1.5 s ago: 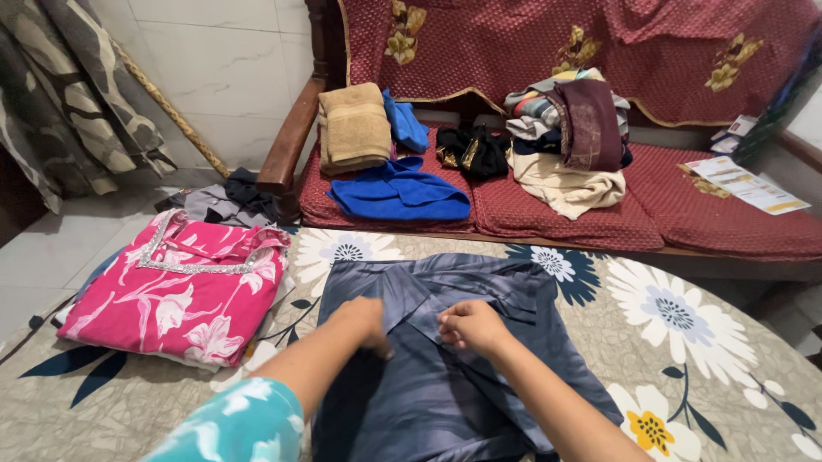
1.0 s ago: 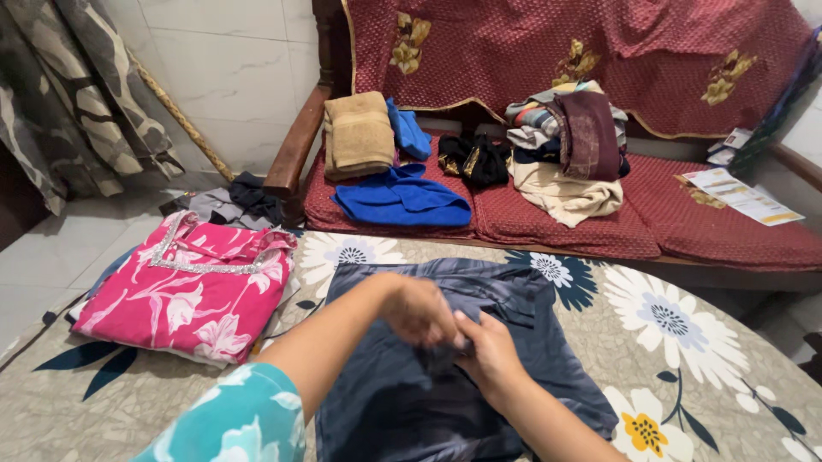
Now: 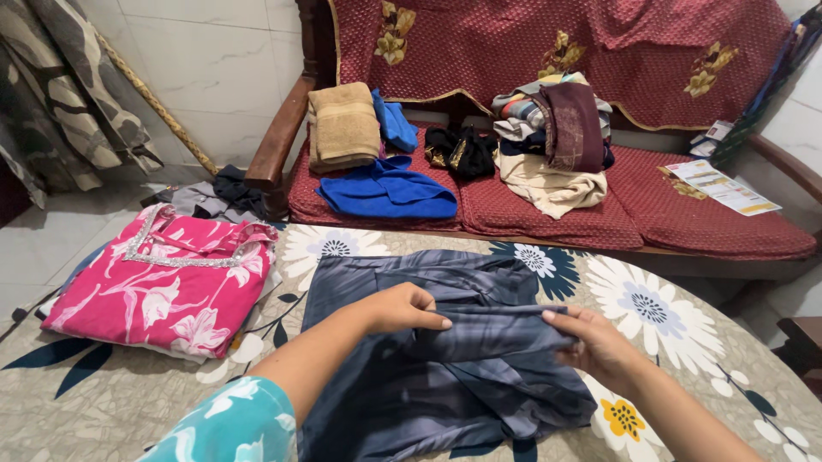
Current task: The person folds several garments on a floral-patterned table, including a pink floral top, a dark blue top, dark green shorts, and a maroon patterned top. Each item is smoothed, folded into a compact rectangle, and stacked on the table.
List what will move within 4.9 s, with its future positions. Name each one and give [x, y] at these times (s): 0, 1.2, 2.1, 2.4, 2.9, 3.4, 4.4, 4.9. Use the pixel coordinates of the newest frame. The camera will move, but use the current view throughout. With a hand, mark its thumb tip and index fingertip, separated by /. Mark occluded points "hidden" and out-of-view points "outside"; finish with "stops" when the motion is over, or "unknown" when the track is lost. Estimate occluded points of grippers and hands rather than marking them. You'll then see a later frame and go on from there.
left hand: [444, 327]/[420, 330] [408, 351]/[387, 317] [406, 352]/[388, 319] [404, 329]/[388, 313] [376, 296]/[365, 255] [354, 278]/[358, 269] [383, 287]/[374, 287] [399, 312]/[382, 278]
right hand: [552, 318]/[542, 321] [497, 360]/[510, 330] [499, 363]/[510, 334] [510, 334]/[515, 327] [487, 276]/[485, 242] [504, 278]/[498, 262] [482, 298]/[474, 292] [478, 315]/[482, 287]

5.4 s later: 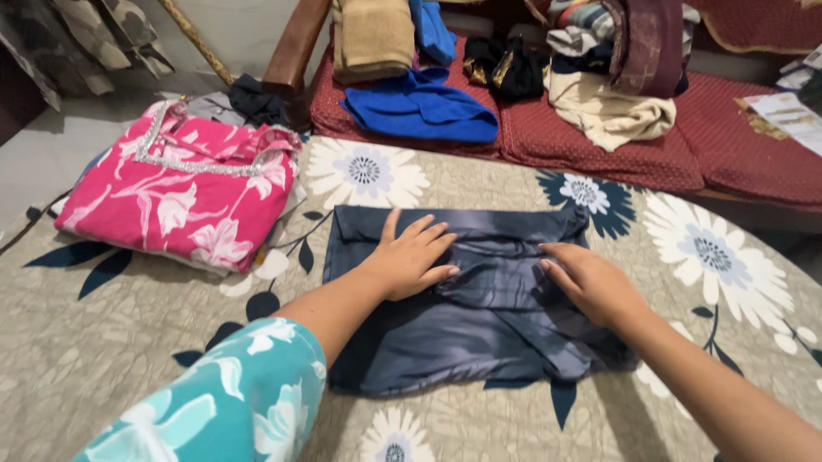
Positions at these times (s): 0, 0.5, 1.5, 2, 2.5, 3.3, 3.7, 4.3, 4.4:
dark blue patterned top: [469, 298] [471, 311] [465, 283] [463, 283] [463, 283] [457, 284] [408, 275] [408, 282] [417, 272]
left hand: [452, 272]/[450, 232] [469, 393]/[438, 359] [371, 323]/[373, 318] [508, 318]/[501, 275] [458, 304]/[437, 254] [574, 298]/[562, 272] [393, 279]/[414, 257] [390, 224]/[361, 227] [404, 222]/[370, 219]
right hand: [549, 268]/[547, 249] [574, 397]/[556, 342] [587, 301]/[566, 290] [501, 308]/[499, 272] [565, 290]/[592, 265] [560, 260]/[560, 265] [424, 254]/[427, 230] [422, 322]/[427, 294] [383, 357]/[390, 304]

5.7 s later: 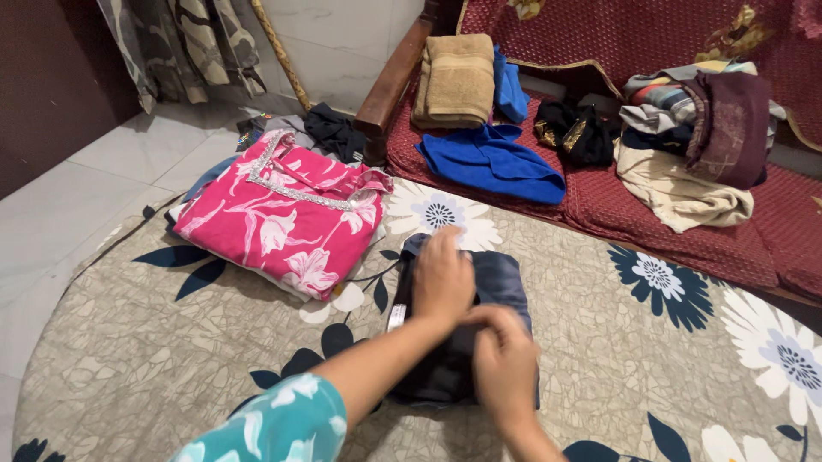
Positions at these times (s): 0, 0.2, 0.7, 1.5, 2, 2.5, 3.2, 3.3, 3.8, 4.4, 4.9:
dark blue patterned top: [465, 321] [464, 328] [464, 328] [464, 328] [464, 328] [464, 328] [494, 319] [515, 304] [574, 283] [612, 281] [610, 261]
left hand: [465, 256]/[456, 231] [483, 297]/[486, 259] [464, 309]/[455, 269] [460, 301]/[449, 261] [467, 311]/[445, 266] [450, 279]/[401, 247] [488, 318]/[481, 289] [480, 338]/[455, 281] [492, 244]/[487, 241] [525, 204]/[508, 189] [546, 215]/[508, 194]
right hand: [491, 331]/[473, 318] [494, 289]/[492, 267] [474, 312]/[491, 286] [495, 316]/[509, 289] [498, 314]/[516, 293] [455, 299]/[471, 237] [514, 269]/[513, 242] [543, 258]/[542, 233] [638, 264]/[636, 257] [693, 255]/[707, 228] [700, 223]/[711, 203]

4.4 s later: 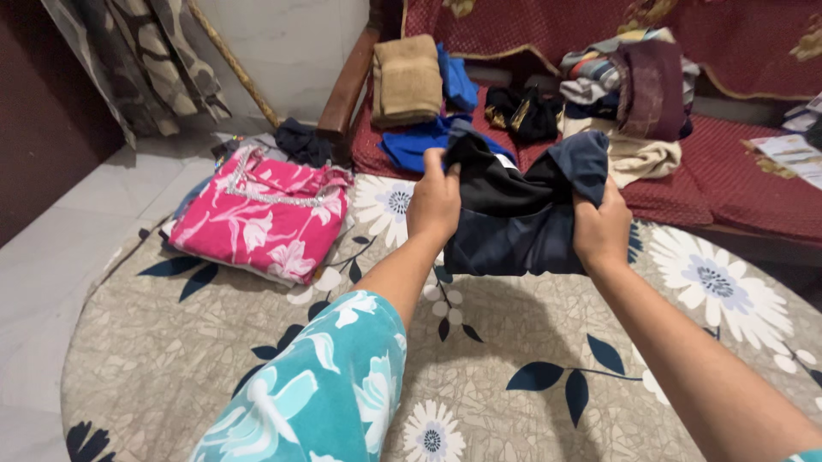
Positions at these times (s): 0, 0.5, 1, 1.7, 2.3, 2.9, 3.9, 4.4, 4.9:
dark blue patterned top: [520, 216] [514, 200] [419, 176] [279, 164] [258, 190] [271, 213] stops
left hand: [454, 168]/[441, 159] [471, 175]/[443, 163] [371, 131]/[339, 105] [216, 103]/[191, 83] [211, 140]/[193, 111] [273, 208]/[267, 179] [267, 196]/[254, 178] [262, 204]/[244, 173] [260, 218]/[248, 186]
right hand: [580, 187]/[590, 165] [572, 159]/[583, 144] [475, 143]/[497, 124] [329, 117]/[329, 90] [304, 197]/[323, 173] [259, 187]/[277, 169] [280, 207]/[290, 191] [278, 220]/[294, 199] [290, 231]/[304, 204]

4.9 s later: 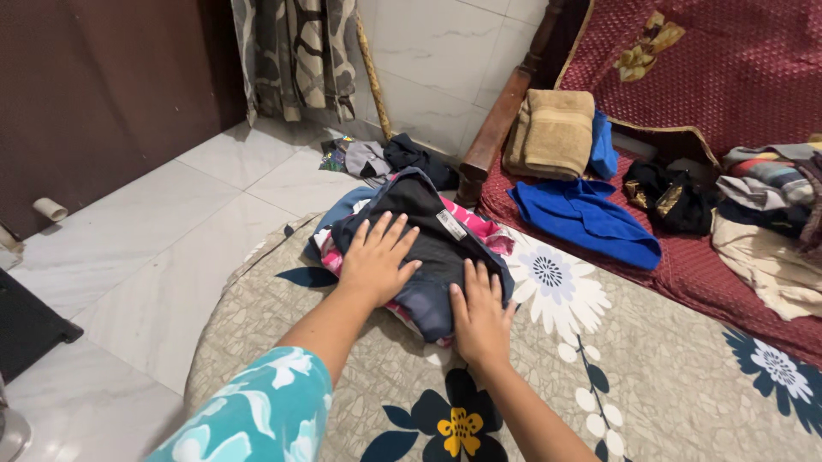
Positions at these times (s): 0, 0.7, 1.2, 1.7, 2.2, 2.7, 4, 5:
left hand: [419, 265]/[414, 227] [468, 261]/[463, 210] [746, 350]/[756, 278] outside outside unknown
right hand: [454, 292]/[471, 264] [552, 304]/[575, 271] [817, 398]/outside outside unknown

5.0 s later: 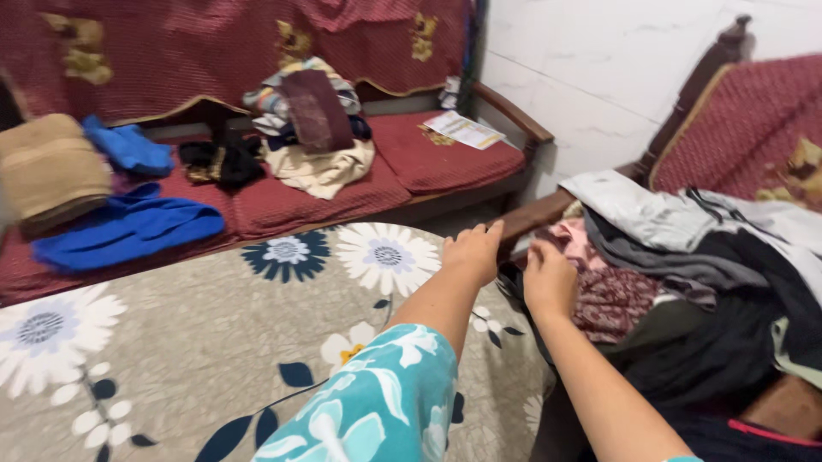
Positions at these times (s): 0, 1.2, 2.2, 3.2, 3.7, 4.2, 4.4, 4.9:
dark green shorts: [565, 391] [598, 357] [413, 278] [214, 422] [198, 408] [101, 405] [64, 372] outside
left hand: [484, 260]/[499, 220] [523, 336]/[520, 316] [382, 246]/[381, 224] [124, 318]/[126, 310] [244, 281]/[235, 291] [139, 246]/[149, 250] [99, 223]/[108, 231] outside
right hand: [533, 249]/[533, 239] [545, 321]/[543, 322] [413, 237]/[422, 210] [249, 367]/[257, 353] [145, 309]/[139, 297] [167, 347]/[160, 336] [142, 280]/[135, 275] [79, 259]/[50, 212]

